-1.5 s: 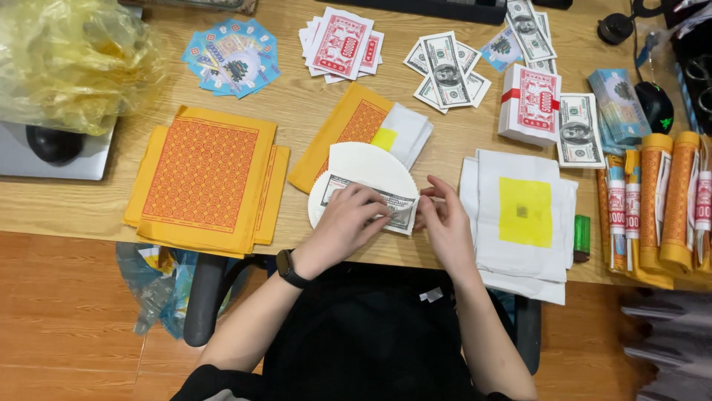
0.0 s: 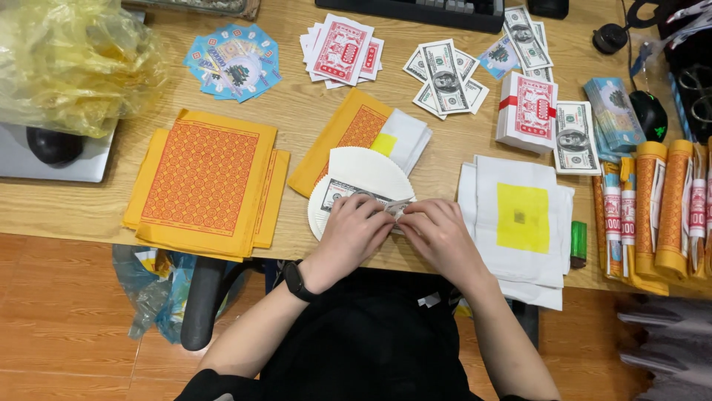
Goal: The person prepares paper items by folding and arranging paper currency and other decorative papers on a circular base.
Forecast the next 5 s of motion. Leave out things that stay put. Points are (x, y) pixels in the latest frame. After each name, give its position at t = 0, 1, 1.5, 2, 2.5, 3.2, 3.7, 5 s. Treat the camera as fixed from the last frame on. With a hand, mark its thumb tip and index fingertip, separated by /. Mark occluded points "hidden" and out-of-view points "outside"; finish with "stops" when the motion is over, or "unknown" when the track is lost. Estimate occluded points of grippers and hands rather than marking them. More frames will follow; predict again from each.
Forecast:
left hand: (391, 224)/(391, 222) (389, 223)/(390, 218) (384, 215)/(388, 211) (384, 216)/(388, 210) (385, 217)/(387, 211) (386, 213)/(387, 210) (384, 210)/(375, 182) (384, 214)/(382, 212)
right hand: (404, 226)/(401, 222) (404, 221)/(399, 215) (409, 216)/(416, 213) (401, 231)/(400, 218) (406, 225)/(402, 223) (410, 220)/(409, 216) (405, 204)/(404, 199) (411, 219)/(415, 207)

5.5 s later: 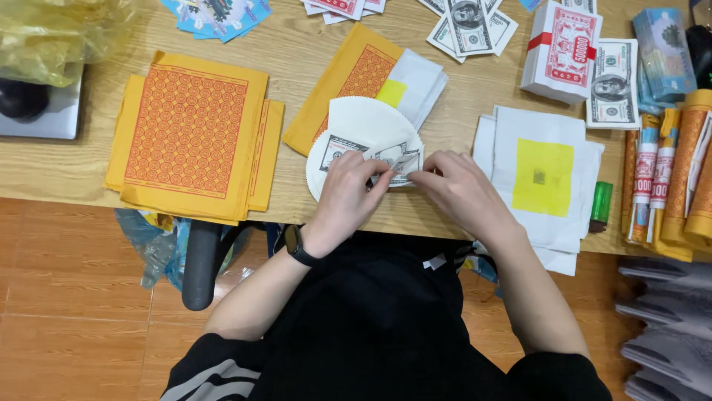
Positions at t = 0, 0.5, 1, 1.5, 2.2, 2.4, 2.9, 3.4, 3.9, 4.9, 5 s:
bunch of hundred-dollar bills: (372, 160) (371, 162) (368, 162) (383, 171) (426, 158) (428, 170) (429, 196) (491, 98) outside (466, 6) (466, 6)
left hand: (389, 174)/(388, 171) (395, 180)/(393, 173) (400, 182)/(381, 134) (398, 184)/(402, 159) (433, 194)/(454, 168) (448, 203)/(470, 172) (442, 226)/(456, 224) (414, 216)/(442, 185) (412, 219)/(437, 197) (410, 195)/(410, 167) (411, 193)/(411, 160)
right hand: (418, 181)/(413, 180) (412, 167)/(411, 164) (421, 160)/(430, 148) (417, 167)/(431, 132) (505, 130)/(499, 97) (474, 144)/(459, 114) (450, 161)/(443, 147) (554, 49)/(559, 41) outside (449, 140)/(442, 133) (446, 153)/(438, 145)

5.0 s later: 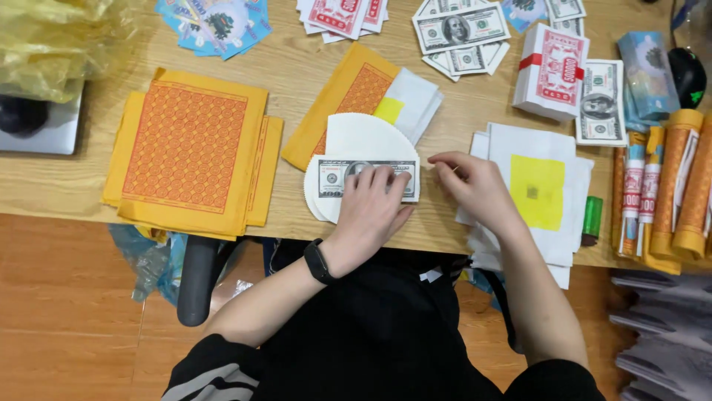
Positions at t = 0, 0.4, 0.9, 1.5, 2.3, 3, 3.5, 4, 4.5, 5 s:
bunch of hundred-dollar bills: (367, 179) (366, 180) (367, 179) (365, 179) (365, 177) (394, 175) (396, 211) (414, 205) (426, 210) (413, 212)
left hand: (408, 208)/(407, 176) (411, 200)/(406, 172) (410, 201)/(404, 178) (402, 188)/(396, 150) (399, 193)/(402, 166) (386, 161)/(380, 156) (401, 161)/(410, 158) (419, 192)/(431, 158) (447, 231)/(461, 199) (419, 230)/(446, 205)
right hand: (442, 169)/(433, 161) (436, 172)/(424, 157) (431, 166)/(418, 149) (415, 179)/(410, 168) (412, 160)/(411, 150) (412, 170)/(420, 136) (420, 179)/(423, 133) (435, 168)/(444, 130) (462, 191)/(462, 157) (448, 186)/(441, 164)

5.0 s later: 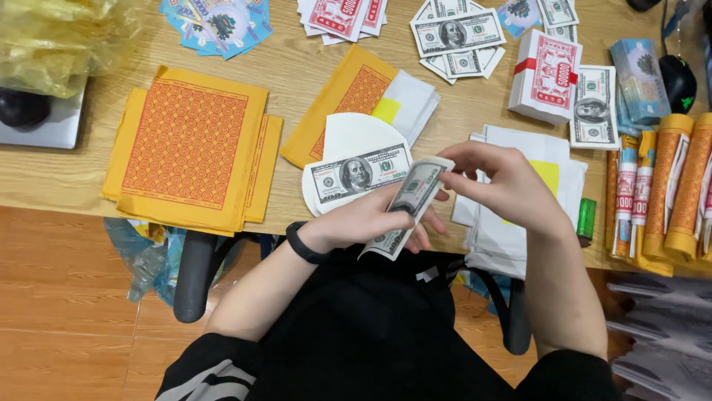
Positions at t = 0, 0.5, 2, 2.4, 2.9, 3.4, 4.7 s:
bunch of hundred-dollar bills: (409, 205) (483, 20) (451, 31) stops
bunch of hundred-dollar bills: (360, 173) (360, 173) (356, 157) (355, 157) (356, 158) (354, 163) (360, 163)
left hand: (415, 224)/(442, 201) (361, 171)/(373, 147) (371, 187)/(375, 183) (371, 187)/(374, 184) (373, 192)/(378, 180) (371, 188)/(377, 157) (370, 183)/(368, 146)
right hand: (444, 182)/(437, 160) outside (407, 153)/(397, 127) (408, 149)/(401, 129) (410, 145)/(401, 129) (408, 135)/(395, 125) (400, 146)/(390, 108)

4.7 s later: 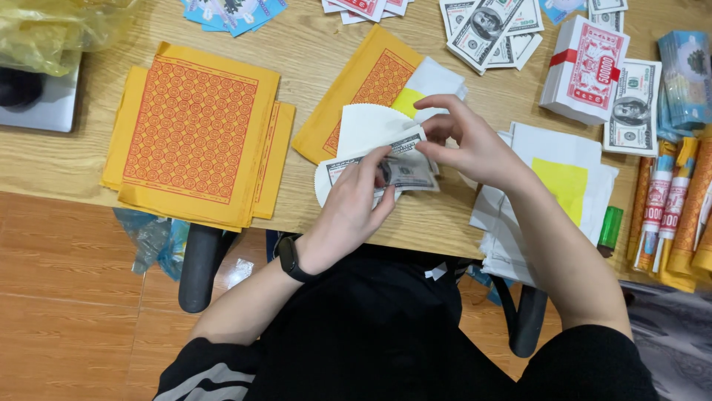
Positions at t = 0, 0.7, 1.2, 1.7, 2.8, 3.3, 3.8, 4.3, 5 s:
bunch of hundred-dollar bills: (384, 173) (430, 200) (438, 185) (491, 42) (493, 16) stops
bunch of hundred-dollar bills: hidden (382, 171) (382, 171) (382, 171) (376, 170) (373, 169) (367, 169) (373, 174) (376, 169)
left hand: (390, 189)/(390, 148) (447, 228)/(476, 174) (447, 229)/(473, 174) (351, 141)/(338, 83) (379, 196)/(382, 194) (376, 195)/(382, 194) (376, 188)/(380, 141) (379, 190)/(391, 164) (379, 189)/(367, 135)
right hand: (424, 149)/(417, 106) (457, 185)/(456, 153) (496, 178)/(482, 121) (546, 52)/(548, 49) (418, 145)/(413, 116) (419, 155)/(415, 120) (417, 170)/(410, 166) (422, 133)/(410, 116) (422, 143)/(411, 116)

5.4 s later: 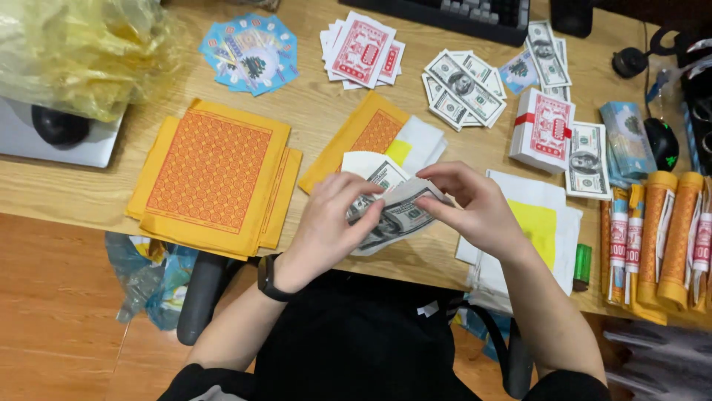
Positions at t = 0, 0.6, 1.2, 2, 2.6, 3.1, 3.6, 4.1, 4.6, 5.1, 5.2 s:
bunch of hundred-dollar bills: (397, 214) (454, 232) (463, 251) (455, 255) (446, 258) (428, 262) (439, 268) (433, 261) (428, 274) (430, 265) (432, 266)
left hand: (382, 208)/(385, 192) (420, 220)/(422, 214) (436, 242)/(443, 236) (422, 232)/(423, 229) (425, 238)/(431, 218) (422, 243)/(421, 236) (427, 241)/(432, 232) (426, 242)/(425, 231) (419, 239)/(424, 234) (419, 233)/(424, 230) (416, 233)/(417, 227)
right hand: (420, 200)/(420, 171) (434, 222)/(445, 206) (466, 235)/(458, 217) (447, 242)/(447, 232) (437, 246)/(438, 237) (421, 255)/(429, 237) (454, 243)/(451, 247) (438, 245)/(446, 230) (437, 254)/(439, 250) (449, 246)/(442, 241) (448, 243)/(441, 234)

